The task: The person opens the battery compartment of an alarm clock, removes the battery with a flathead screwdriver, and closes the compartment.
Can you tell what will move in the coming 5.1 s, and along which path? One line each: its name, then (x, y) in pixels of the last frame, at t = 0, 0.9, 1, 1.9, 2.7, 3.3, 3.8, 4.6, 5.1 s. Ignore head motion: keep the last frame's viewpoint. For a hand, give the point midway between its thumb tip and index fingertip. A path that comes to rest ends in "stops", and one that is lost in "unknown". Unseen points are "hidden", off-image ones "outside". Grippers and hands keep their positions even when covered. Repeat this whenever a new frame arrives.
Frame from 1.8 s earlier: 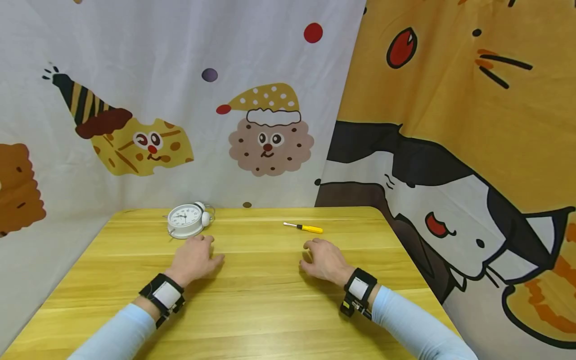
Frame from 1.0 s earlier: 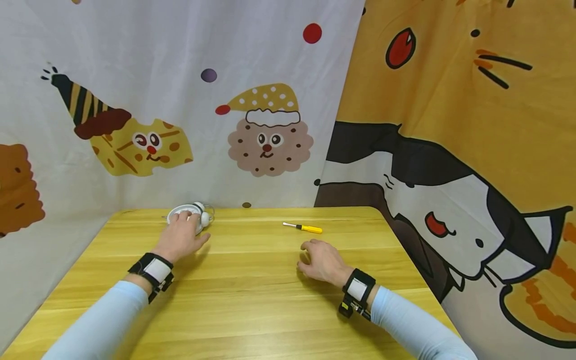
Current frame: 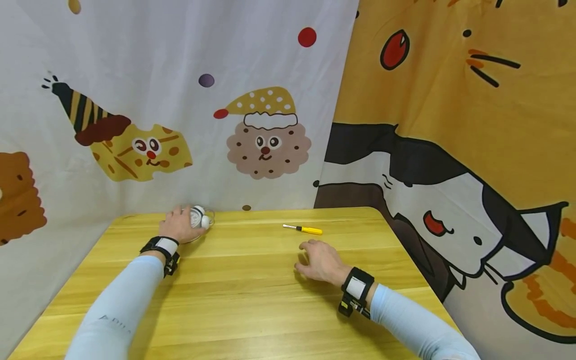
white twin-bell alarm clock: (189, 223) (190, 224) (189, 224) (190, 224) (192, 227) (194, 229) (195, 232) (197, 235) (199, 237)
left hand: (198, 218) (196, 220) (196, 219) (195, 220) (195, 221) (200, 224) (203, 219) (198, 224) (198, 231)

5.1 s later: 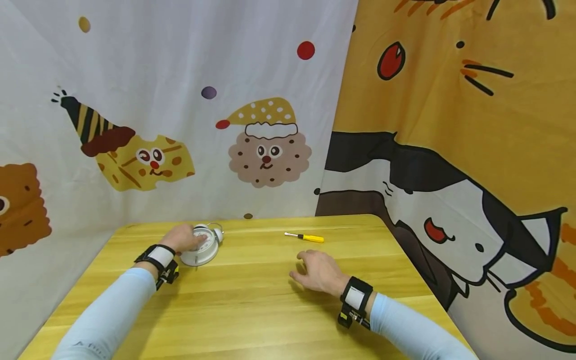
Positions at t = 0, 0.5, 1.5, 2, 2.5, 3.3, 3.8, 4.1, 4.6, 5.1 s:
white twin-bell alarm clock: (201, 245) (201, 247) (212, 251) (222, 253) (233, 255) (244, 257) (250, 259) (253, 261) (258, 264) (263, 267)
left hand: (200, 238) (200, 235) (212, 247) (221, 250) (231, 254) (240, 259) (246, 261) (250, 262) (256, 265) (261, 268)
right hand: (297, 267) (295, 268) (295, 266) (294, 267) (292, 263) (287, 264) (285, 264) (283, 265) (279, 271) (278, 275)

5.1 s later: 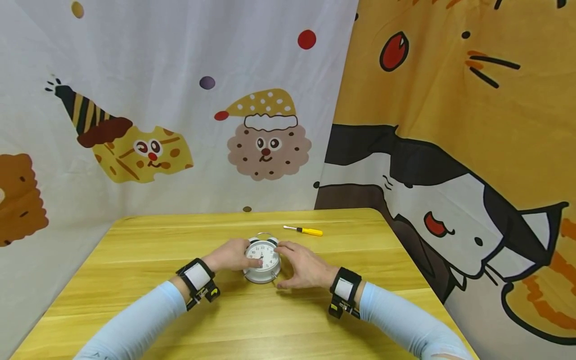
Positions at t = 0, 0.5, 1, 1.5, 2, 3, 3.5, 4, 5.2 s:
white twin-bell alarm clock: (262, 261) (266, 266) (268, 267) (269, 267) (271, 270) (270, 272) (270, 274) stops
left hand: (260, 262) (264, 267) (266, 269) (268, 271) (265, 276) (267, 282) (266, 283) (265, 286) (266, 278)
right hand: (277, 269) (278, 274) (280, 273) (280, 273) (284, 273) (282, 278) (282, 281) (281, 283) (279, 279)

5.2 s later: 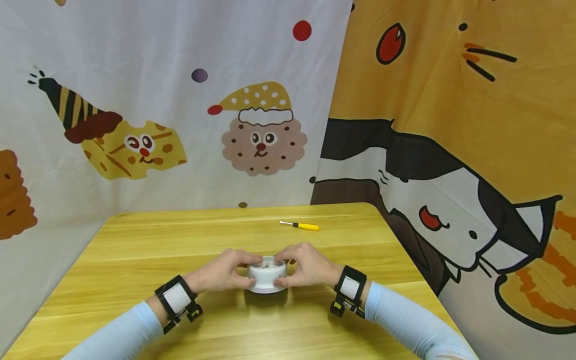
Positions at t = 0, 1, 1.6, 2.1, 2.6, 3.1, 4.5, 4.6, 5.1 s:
white twin-bell alarm clock: (266, 274) (267, 270) (267, 257) stops
left hand: (262, 275) (265, 273) (268, 257) (264, 247) (263, 244) (262, 239) (263, 242) stops
right hand: (276, 276) (277, 274) (277, 258) (277, 249) (279, 245) stops

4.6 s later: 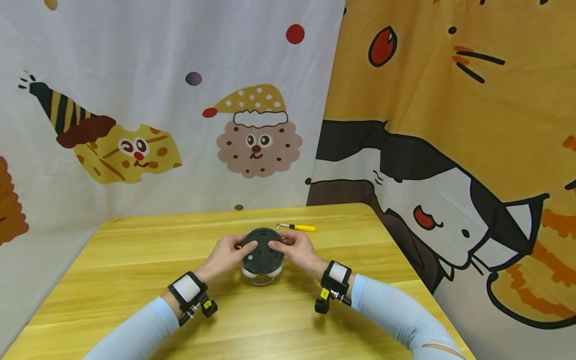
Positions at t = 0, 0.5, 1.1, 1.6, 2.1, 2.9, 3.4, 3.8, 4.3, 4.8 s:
left hand: (259, 244) (259, 246) (259, 246) (257, 248) (257, 253) (255, 256) (254, 258) (253, 257) stops
right hand: (273, 242) (273, 243) (272, 245) (271, 247) (271, 248) (269, 253) (269, 256) (269, 255) (270, 251) (266, 248)

